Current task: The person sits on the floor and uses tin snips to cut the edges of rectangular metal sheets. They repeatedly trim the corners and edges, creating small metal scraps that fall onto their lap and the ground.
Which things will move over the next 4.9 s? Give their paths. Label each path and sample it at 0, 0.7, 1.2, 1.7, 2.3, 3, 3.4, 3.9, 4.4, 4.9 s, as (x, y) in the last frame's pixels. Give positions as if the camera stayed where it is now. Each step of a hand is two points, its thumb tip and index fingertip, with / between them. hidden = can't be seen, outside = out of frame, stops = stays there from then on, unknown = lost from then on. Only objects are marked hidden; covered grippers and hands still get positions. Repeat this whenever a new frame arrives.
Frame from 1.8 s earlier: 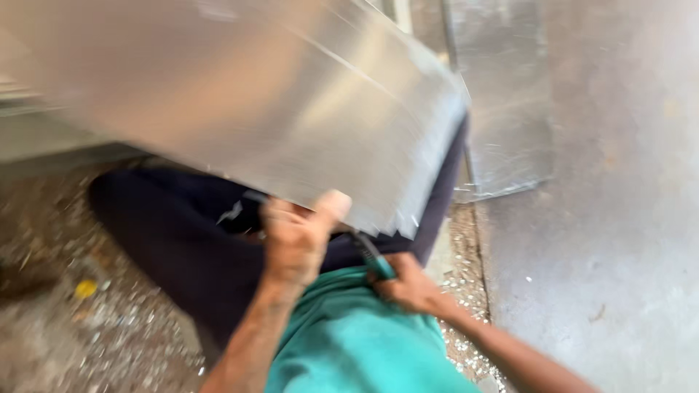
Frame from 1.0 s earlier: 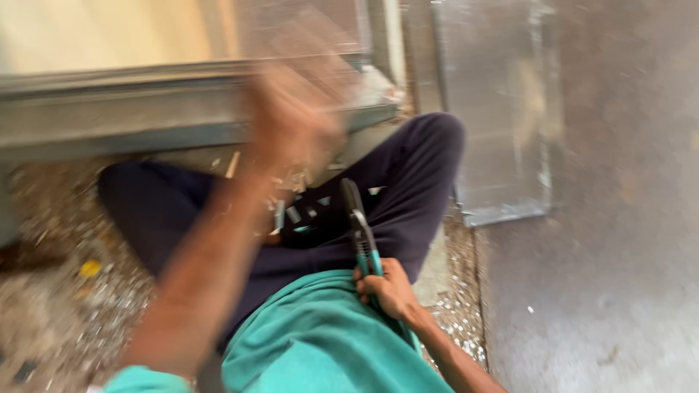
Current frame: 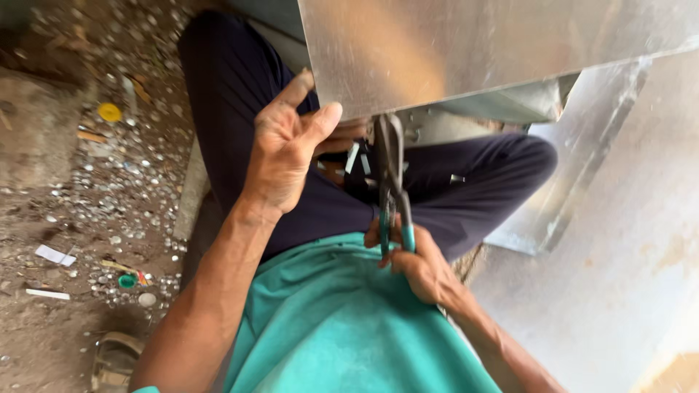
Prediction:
tin snips with teal handles: (393, 186) (395, 175) (444, 202) (446, 189) (442, 189) (444, 174) (419, 198) (411, 176) (394, 145) (406, 168)
rectangular metal sheet: (481, 44) (437, 68) (352, 69) (363, 79) (362, 77) (354, 67) (330, 56) (361, 68) (367, 62) (361, 67)
left hand: (335, 110)/(338, 82) (344, 42)/(354, 40) (440, 132)/(442, 125) (460, 131)/(460, 123) (457, 133)/(458, 125) (456, 139)/(456, 135) (383, 100)/(376, 97) (340, 126)/(314, 86) (314, 116)/(289, 80) (329, 111)/(318, 85)
right hand: (399, 261)/(374, 234) (404, 233)/(397, 234) (426, 264)/(413, 222) (428, 248)/(420, 199) (429, 234)/(418, 218) (428, 225)/(421, 216) (456, 249)/(458, 243) (449, 242)/(409, 207) (433, 197)/(406, 180) (416, 226)/(392, 193)

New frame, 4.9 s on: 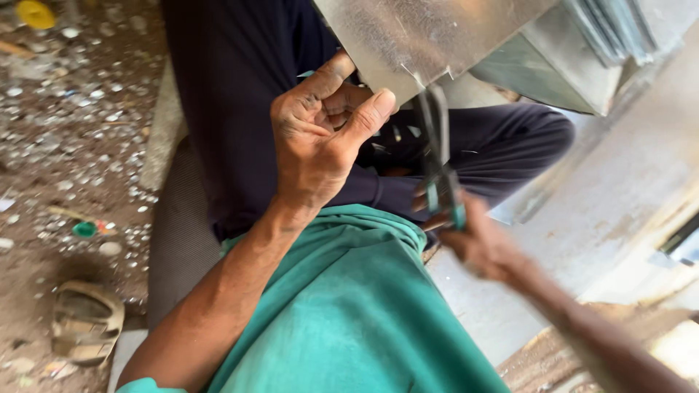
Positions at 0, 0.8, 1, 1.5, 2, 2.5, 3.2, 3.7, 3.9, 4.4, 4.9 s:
tin snips with teal handles: (439, 164) (419, 156) (414, 174) (448, 215) (466, 191) (463, 192) (457, 198) (389, 188) (390, 182) (410, 193) (429, 206)
rectangular metal sheet: (426, 33) (410, 55) (402, 44) (421, 35) (464, 65) (473, 82) (501, 105) (520, 131) (518, 133) (625, 116) outside
left hand: (387, 97)/(377, 55) (380, 112)/(386, 84) (414, 109)/(406, 73) (426, 124)/(436, 113) (519, 154)/(517, 141) (520, 159)/(521, 152) (488, 120)/(473, 103) (391, 133)/(380, 101) (393, 132)/(349, 103) outside/(514, 27) outside
right hand: (438, 232)/(416, 187) (429, 223)/(417, 212) (418, 235)/(412, 229) (426, 260)/(417, 252) (427, 246)/(425, 209) (429, 246)/(423, 236) (426, 258)/(418, 245) (396, 263)/(381, 231) (398, 252)/(383, 229) (404, 245)/(402, 244) (412, 253)/(404, 247)

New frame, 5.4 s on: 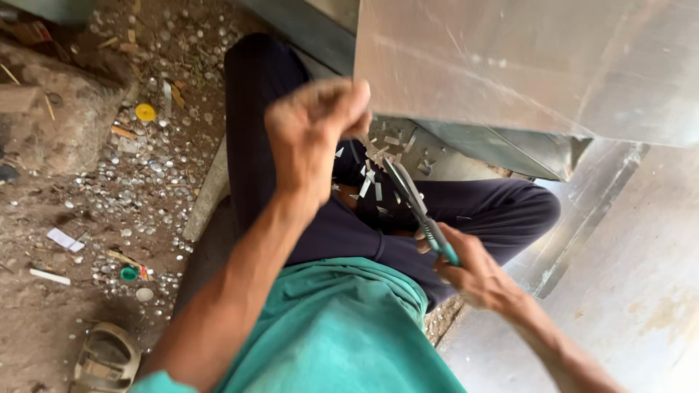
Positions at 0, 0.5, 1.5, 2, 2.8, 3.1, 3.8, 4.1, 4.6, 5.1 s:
tin snips with teal handles: (421, 213) (428, 184) (429, 254) (424, 213) (460, 246) (458, 235) (428, 249) (398, 210) (400, 206) (431, 240)
rectangular metal sheet: (524, 60) (466, 58) (478, 130) (498, 154) (449, 107) (449, 123) (447, 121) (431, 126) (418, 121) (441, 115)
left hand: (364, 76)/(364, 72) (352, 127)/(317, 112) (472, 157)/(472, 173) (416, 150)/(420, 147) (492, 160)/(485, 165) (504, 181)/(500, 174) (406, 150)/(401, 135) (382, 168)/(370, 122) (382, 163)/(372, 119) (428, 137)/(421, 147)
right hand: (444, 269)/(423, 241) (473, 229)/(444, 211) (427, 304)/(419, 295) (433, 277)/(418, 254) (435, 302)/(424, 271) (431, 286)/(426, 264) (435, 310)/(414, 280) (418, 282)/(390, 226) (416, 265)/(405, 252) (427, 297)/(411, 264)

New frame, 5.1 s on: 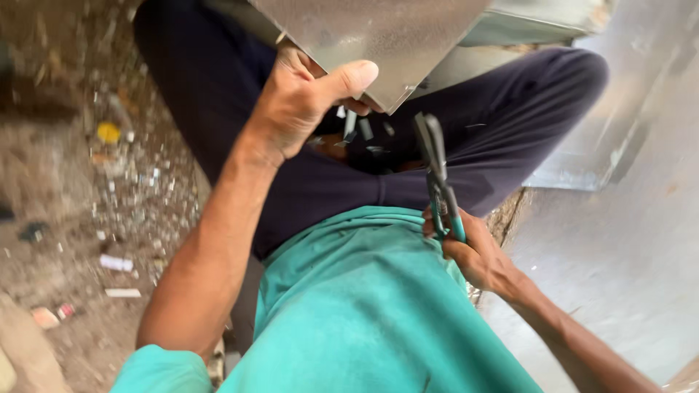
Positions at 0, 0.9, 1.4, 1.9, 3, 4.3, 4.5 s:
tin snips with teal handles: (439, 180) (455, 151) (461, 180) (435, 174) (454, 144) (383, 138) (381, 140)
rectangular metal sheet: (377, 38) outside outside outside (622, 60) stops
left hand: (370, 74)/(374, 86) (482, 108)/(480, 106) (460, 125)/(453, 117) (456, 129)/(446, 86) outside (301, 68)/(296, 34) outside/(282, 57)
right hand: (447, 245)/(424, 213) (427, 196)/(422, 200) (440, 227)/(434, 224) (425, 215)/(421, 205) (434, 193)/(423, 184) (403, 202)/(384, 189) (396, 197)/(389, 198)

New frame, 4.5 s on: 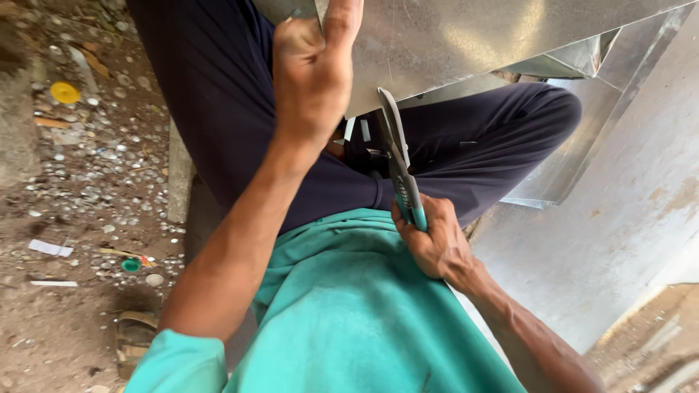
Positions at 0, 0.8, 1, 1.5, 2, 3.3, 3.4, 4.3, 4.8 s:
tin snips with teal handles: (401, 166) (450, 157) (448, 160) (440, 165) (465, 177) (391, 154) (391, 155) (451, 195) (380, 170)
rectangular metal sheet: (481, 38) (365, 41) (358, 45) (360, 29) (408, 65) (353, 63) (346, 60) (387, 61) (457, 73)
left hand: (346, 1)/(338, 81) (458, 97)/(461, 84) (453, 100)/(455, 88) (425, 90)/(424, 90) (486, 118)/(484, 100) (325, 124)/(278, 56) (322, 125)/(275, 57) (410, 145)/(401, 142) (332, 105)/(328, 91)
right hand: (408, 224)/(400, 224) (423, 231)/(417, 179) (427, 229)/(417, 187) (454, 218)/(452, 212) (427, 238)/(419, 203) (437, 226)/(397, 188) (435, 223)/(399, 186) (449, 255)/(430, 226) (402, 248)/(374, 215)

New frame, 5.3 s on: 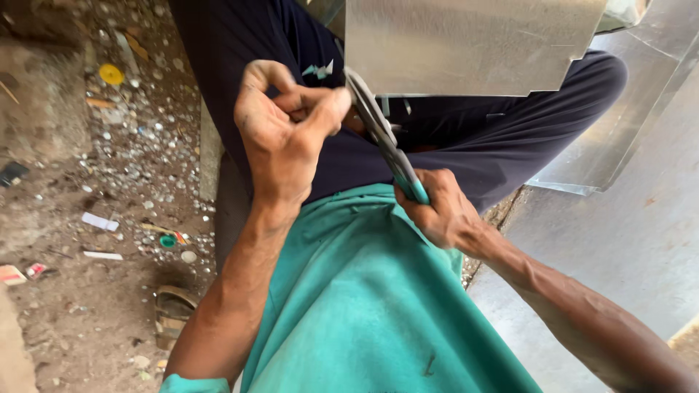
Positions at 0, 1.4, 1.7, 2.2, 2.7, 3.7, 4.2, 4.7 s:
tin snips with teal handles: (388, 142) (410, 133) (410, 121) (419, 101) (472, 186) (428, 139) (448, 171) (487, 136)
rectangular metal sheet: (470, 44) outside outside outside outside (500, 43) (505, 52) (438, 5)
left hand: (340, 99)/(297, 88) outside (291, 67)/(289, 48) (288, 72)/(246, 69) outside (418, 76)/(422, 69) outside/(447, 16) (539, 66)/(531, 48)
right hand: (407, 198)/(411, 205) (445, 198)/(418, 169) (458, 185)/(417, 154) (471, 134)/(454, 133) (496, 236)/(493, 235) (420, 208)/(407, 193) (443, 221)/(432, 210) (459, 204)/(451, 171)

